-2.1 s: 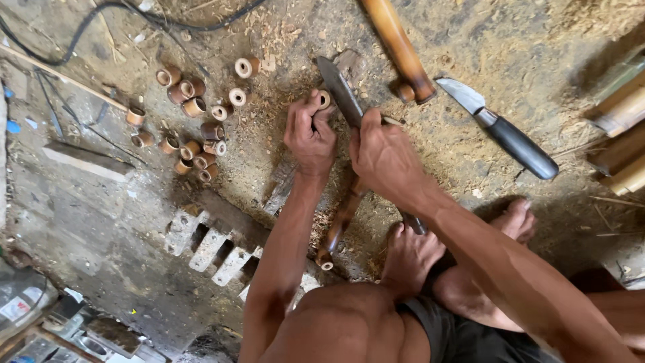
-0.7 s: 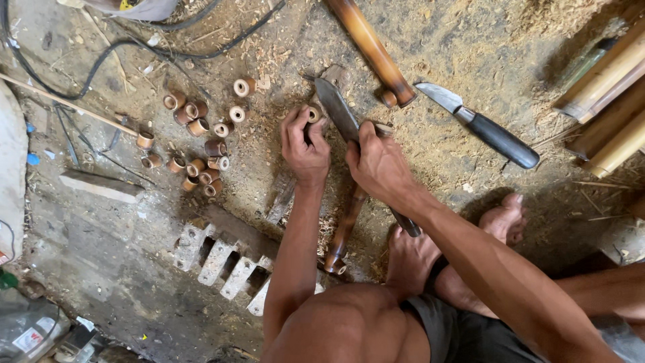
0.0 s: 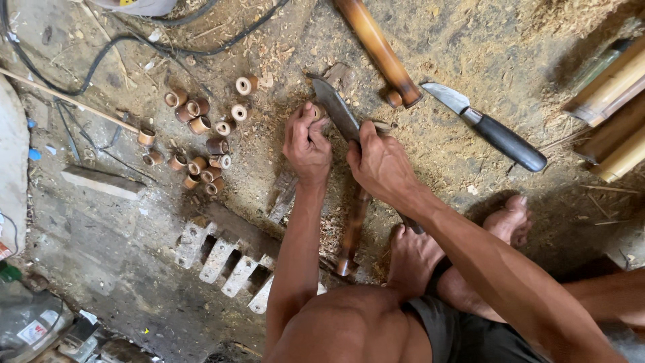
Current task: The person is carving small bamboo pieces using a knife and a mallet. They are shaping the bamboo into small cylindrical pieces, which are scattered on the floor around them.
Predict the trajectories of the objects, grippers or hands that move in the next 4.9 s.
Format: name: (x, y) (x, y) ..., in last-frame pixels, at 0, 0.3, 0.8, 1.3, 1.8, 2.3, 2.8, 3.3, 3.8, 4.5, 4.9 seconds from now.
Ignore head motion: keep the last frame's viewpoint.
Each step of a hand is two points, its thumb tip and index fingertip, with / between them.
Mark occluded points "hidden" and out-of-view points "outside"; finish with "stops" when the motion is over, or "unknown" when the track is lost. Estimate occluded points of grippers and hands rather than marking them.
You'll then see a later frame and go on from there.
large machete knife: (349, 127) (348, 126) (346, 124) (337, 117) (354, 129) (351, 127) (349, 122) (342, 112) (348, 128) (341, 125) (340, 116)
right hand: (353, 146)/(355, 145) (354, 145)/(357, 145) (355, 148)/(357, 150) (346, 145)/(352, 130) (349, 154)/(359, 147) (355, 147)/(359, 145) (356, 140)/(361, 144) (336, 135)/(349, 132) (347, 147)/(356, 145) (346, 150)/(345, 149) (341, 138)/(351, 136)

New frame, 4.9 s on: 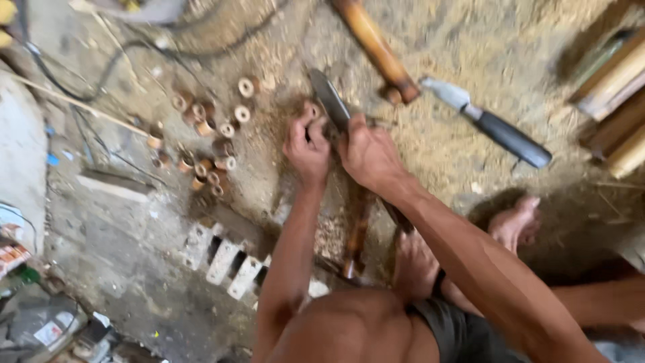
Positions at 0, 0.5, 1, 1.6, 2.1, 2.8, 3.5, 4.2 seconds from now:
large machete knife: (340, 116) (344, 121) (356, 129) (353, 147) (353, 144) (353, 139) (349, 132) (350, 132)
right hand: (340, 137)/(351, 136) (349, 142)/(354, 141) (346, 158)/(360, 154) (354, 168)/(360, 165) (356, 165)/(362, 162) (357, 160)/(361, 155) (353, 152)/(358, 150) (354, 152)/(357, 149)

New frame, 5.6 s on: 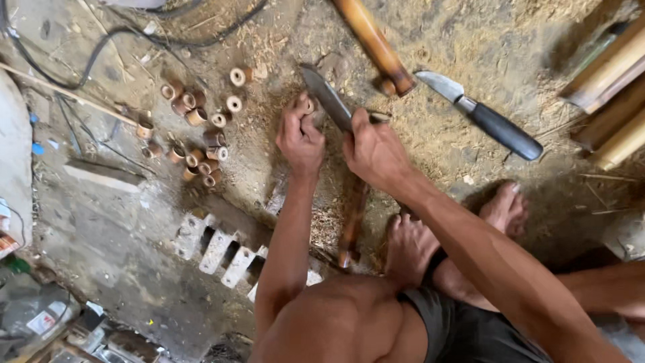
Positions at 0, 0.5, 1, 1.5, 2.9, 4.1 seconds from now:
large machete knife: (341, 115) (335, 113) (294, 89) (325, 128) (323, 152) (253, 347)
small bamboo cylinder: (307, 105) (308, 105) (307, 104) (305, 107) (291, 105) (321, 158)
left hand: (305, 110)/(310, 105) (307, 111)/(311, 103) (307, 107)/(311, 100) (302, 110)/(306, 101) (305, 110)/(293, 102) (305, 162)/(318, 156)
right hand: (338, 142)/(352, 135) (343, 137)/(351, 135) (334, 124)/(340, 118) (337, 145)/(348, 144) (331, 143)/(346, 134) (364, 166)/(372, 141)

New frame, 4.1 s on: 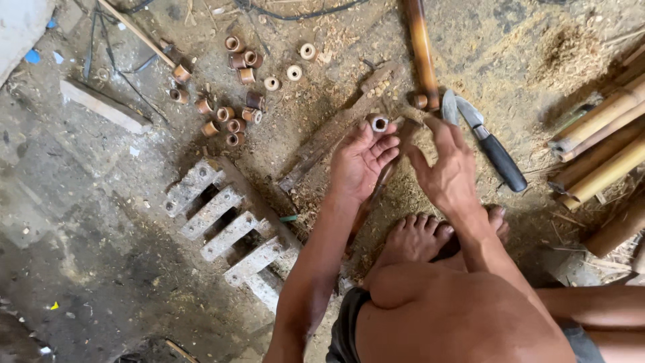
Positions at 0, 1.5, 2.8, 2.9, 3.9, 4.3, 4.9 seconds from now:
small bamboo cylinder: (379, 124) (383, 46) (410, 60) (408, 69) (402, 52) (398, 67) (400, 78)
scorched brown bamboo tube: (381, 182) (362, 91) (380, 94) (368, 104) (375, 93) (374, 100) (378, 148)
left hand: (364, 125)/(377, 122) (381, 87)/(354, 51) (393, 94)/(374, 55) (384, 91)/(370, 57) (388, 97)/(364, 52) (387, 102)/(375, 67) (385, 141)/(375, 127)
right hand: (412, 141)/(425, 122) (391, 60)/(395, 41) (398, 71)/(417, 50) (414, 72)/(421, 56) (398, 62)/(418, 57) (399, 79)/(411, 58) (394, 95)/(419, 77)

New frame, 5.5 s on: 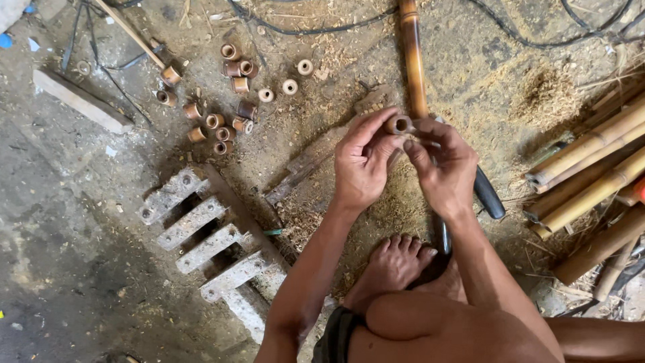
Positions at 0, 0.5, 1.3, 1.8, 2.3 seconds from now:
large machete knife: (442, 230) (450, 159) (382, 146) (383, 143) (386, 137)
small bamboo cylinder: (399, 125) (360, 115) (359, 110) stops
scorched brown bamboo tube: (366, 190) (361, 207) stops
left hand: (398, 136)/(392, 107) (361, 125)/(356, 110) (363, 109)/(359, 101) (368, 102)/(357, 101) (367, 101)/(357, 101)
right hand: (405, 140)/(414, 127) (442, 185)/(455, 164) (382, 160)/(382, 159) (380, 156)/(380, 158) (383, 152)/(381, 155)

